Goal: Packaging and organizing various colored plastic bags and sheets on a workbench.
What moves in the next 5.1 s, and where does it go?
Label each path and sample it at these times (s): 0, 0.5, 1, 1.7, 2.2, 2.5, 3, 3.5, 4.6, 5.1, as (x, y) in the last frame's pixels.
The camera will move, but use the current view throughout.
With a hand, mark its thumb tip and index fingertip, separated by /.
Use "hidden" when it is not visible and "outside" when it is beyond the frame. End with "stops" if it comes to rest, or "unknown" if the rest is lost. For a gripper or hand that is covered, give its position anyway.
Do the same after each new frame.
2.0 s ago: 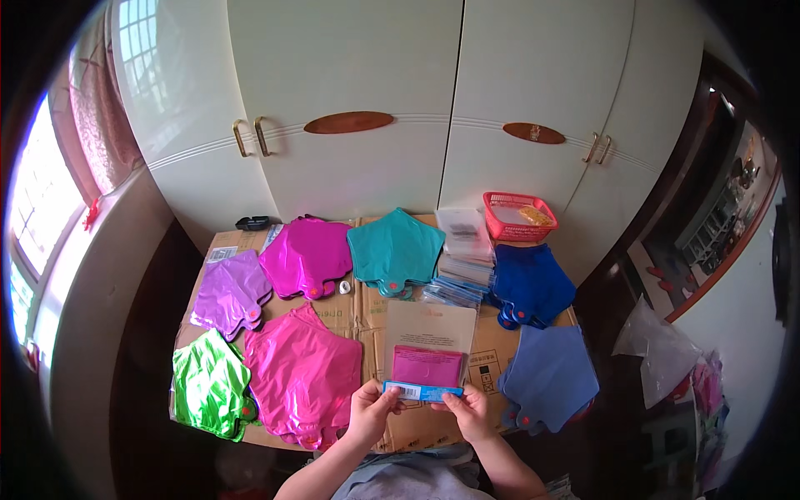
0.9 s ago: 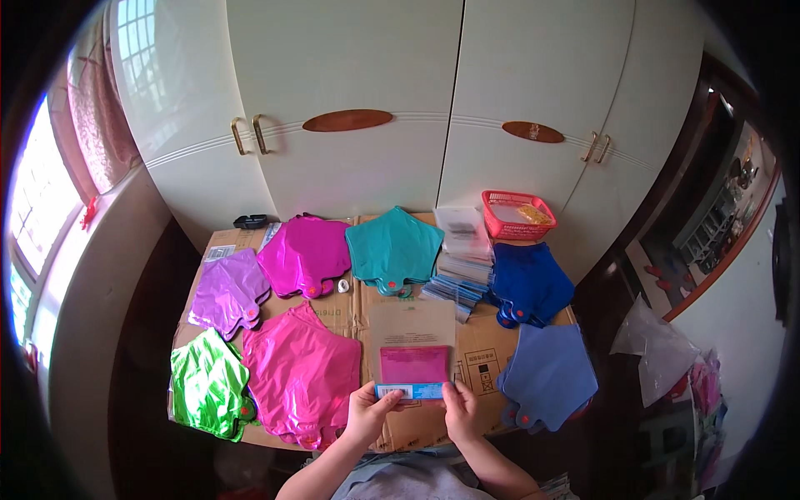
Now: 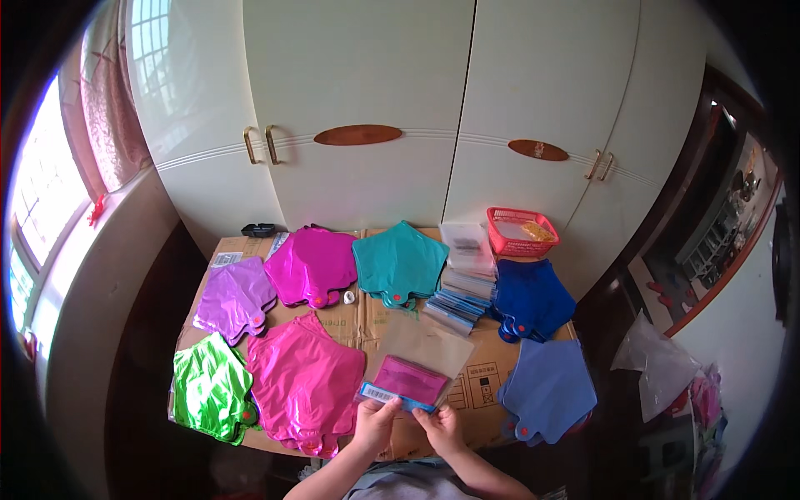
clear packet with folded pink balloons and blue label: (416, 369) (412, 396) (411, 394) (421, 383) (410, 375) stops
left hand: (397, 399)/(398, 392) (379, 418)/(382, 412) (376, 418)/(379, 408) (386, 415)/(367, 386) (388, 417)/(398, 402) (397, 411)/(407, 396) (405, 410)/(404, 397) (399, 410)/(407, 396) (403, 414)/(403, 406) (401, 415)/(415, 394)
right hand: (418, 408)/(416, 400) (463, 374)/(456, 375) (462, 377)/(456, 372) (448, 359)/(449, 353) (415, 361)/(413, 355) (477, 286)/(472, 284) (479, 295)/(480, 293) (480, 291)/(481, 290) (428, 419)/(433, 393) (434, 413)/(435, 403)

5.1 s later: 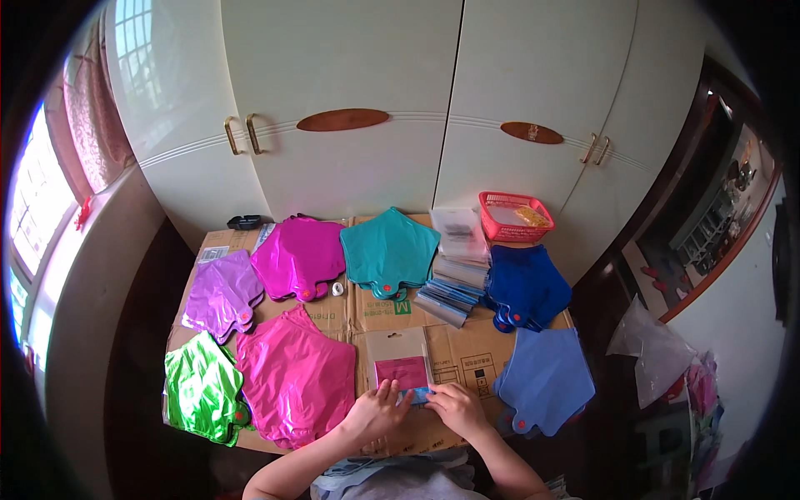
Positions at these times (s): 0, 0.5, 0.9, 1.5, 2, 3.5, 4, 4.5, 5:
clear packet with folded pink balloons and blue label: (400, 366) (400, 366) (400, 366) (400, 366) (400, 366) (400, 366) (404, 371) (401, 370) (430, 371)
left hand: (396, 409)/(410, 387) (396, 409)/(410, 389) (397, 409)/(410, 390) (394, 409)/(410, 390) (407, 421)/(418, 405) (349, 404)/(338, 392) (377, 400)/(371, 398) (383, 398)/(363, 385) (388, 395)/(393, 388)
right hand: (429, 407)/(430, 397) (427, 374)/(427, 364) (426, 372)/(426, 361) (435, 404)/(426, 386) (440, 398)/(426, 386) (429, 411)/(425, 401) (424, 403)/(431, 399) (424, 399)/(439, 374) (446, 404)/(441, 400)

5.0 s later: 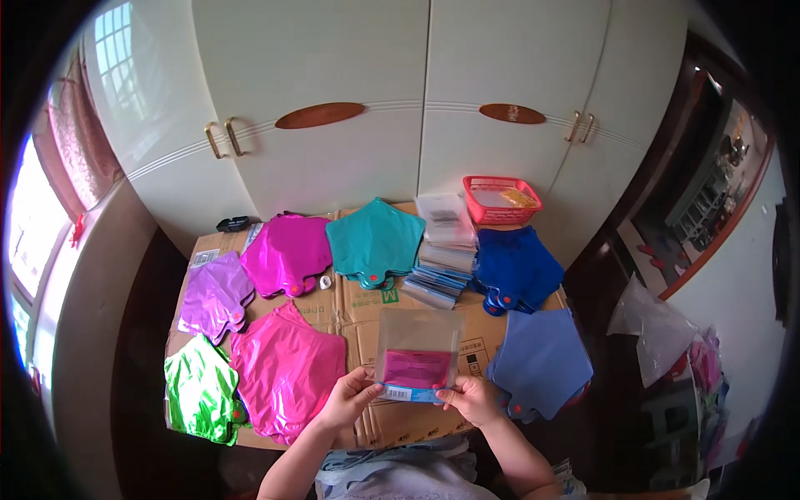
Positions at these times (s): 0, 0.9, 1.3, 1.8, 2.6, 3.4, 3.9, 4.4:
pink star foil balloon: (289, 367) (289, 367) (289, 367) (289, 367) (287, 370) (297, 350) (388, 322) (408, 354)
left hand: (378, 386)/(382, 378) (333, 412)/(331, 408) (266, 478)/(266, 475) (285, 489)/(284, 491) (216, 481)/(215, 480) (295, 416)/(265, 376) (288, 401)/(266, 367) (383, 378)/(389, 350)
right hand: (437, 392)/(432, 388) (582, 376)/(581, 370) (588, 331)/(589, 320) (278, 431)/(270, 412) (278, 420)/(288, 411) (311, 334)/(296, 331) (375, 380)/(387, 376) (386, 415)/(387, 396)

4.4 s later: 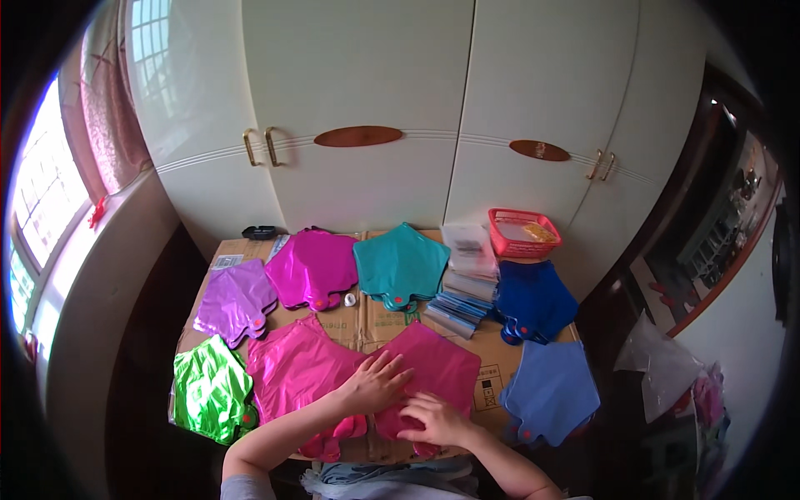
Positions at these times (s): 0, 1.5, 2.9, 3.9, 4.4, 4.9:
pale blue star foil balloon: (551, 387) (556, 388) (563, 381) (542, 298) (540, 296) (558, 289)
dark blue star foil balloon: (535, 299) (535, 299) (535, 299) (535, 299) (506, 308) (531, 290)
left hand: (400, 396)/(409, 370) outside (509, 412)/(527, 397) (481, 419)/(504, 399) (486, 350)/(496, 326) (502, 327)/(506, 318)
right hand: (401, 432)/(403, 413) (512, 404)/(515, 403) (587, 387)/(587, 382) (503, 314)/(506, 313) (508, 310)/(512, 309) (547, 295)/(547, 296)

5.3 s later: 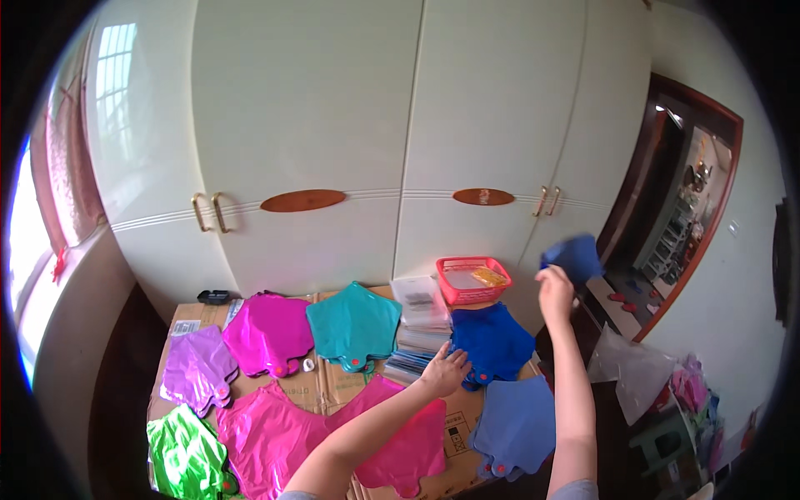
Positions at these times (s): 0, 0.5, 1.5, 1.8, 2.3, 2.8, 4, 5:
pale blue star foil balloon: (574, 259) (374, 311) (367, 316) (371, 313) (438, 226) (268, 218) (270, 325) (289, 310)
dark blue star foil balloon: (565, 264) (339, 296) (314, 316) (315, 315) (433, 224) (249, 225) hidden hidden
teal star foil balloon: (354, 322) (354, 322) (341, 345) (347, 341) (416, 269) (258, 277) (317, 321) hidden
left hand: (461, 375)/(469, 361) (325, 378)/(323, 361) (331, 355)/(328, 347) (333, 352)/(334, 345) (341, 354)/(348, 341) (341, 353)/(350, 344) (259, 390)/(255, 382) (277, 371)/(274, 347)
right hand: (547, 277)/(544, 272) (339, 338)/(343, 341) (340, 344)/(348, 342) (345, 336)/(352, 339) (428, 238)/(430, 236) (251, 239)/(243, 230) (265, 371)/(267, 367) (279, 329)/(280, 330)

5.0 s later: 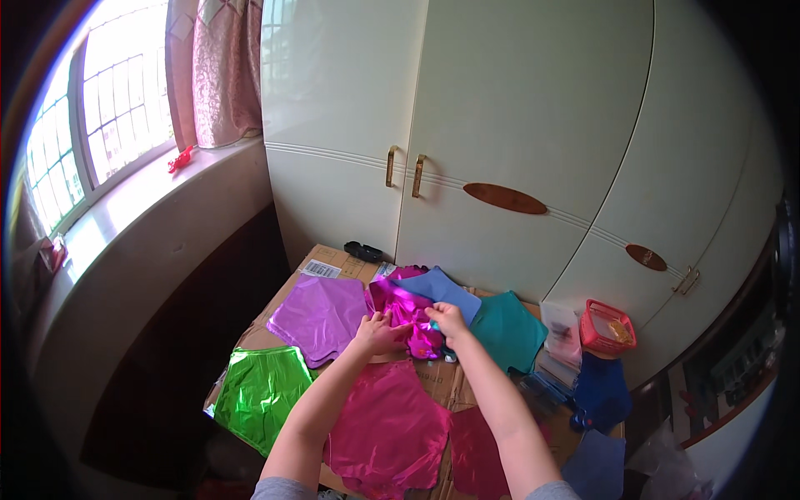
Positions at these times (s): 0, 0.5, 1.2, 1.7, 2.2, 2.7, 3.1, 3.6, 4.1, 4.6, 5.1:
pale blue star foil balloon: (442, 294) (401, 300) (337, 308) (331, 309) (331, 305) (330, 303) (332, 303) (337, 300) (321, 324) (297, 362) (269, 390)
magenta star foil balloon: (406, 312) (467, 252) hidden hidden hidden hidden hidden hidden (407, 198) (253, 329) (246, 435)
lilac star foil balloon: (320, 314) (320, 314) (320, 314) (320, 314) (314, 336) (316, 336) (314, 338) (315, 336) (389, 231) (265, 345) hidden
left hand: (406, 348)/(411, 324) (404, 348)/(410, 324) (303, 344)/(297, 332) (297, 342)/(292, 332) (305, 347)/(303, 341) (306, 350)/(313, 338) (300, 348)/(304, 337) (293, 330)/(284, 323) (294, 329)/(285, 309) (270, 381)/(266, 358) (262, 390)/(259, 373)
right hand: (424, 308)/(424, 309) (490, 239)/(491, 238) (330, 351)/(330, 351) (321, 355)/(325, 350) (323, 342)/(325, 338) (323, 341)/(326, 337) (322, 337)/(326, 338) (324, 336)/(327, 335) (416, 234)/(417, 232) (290, 408)/(289, 409) (292, 450)/(297, 449)

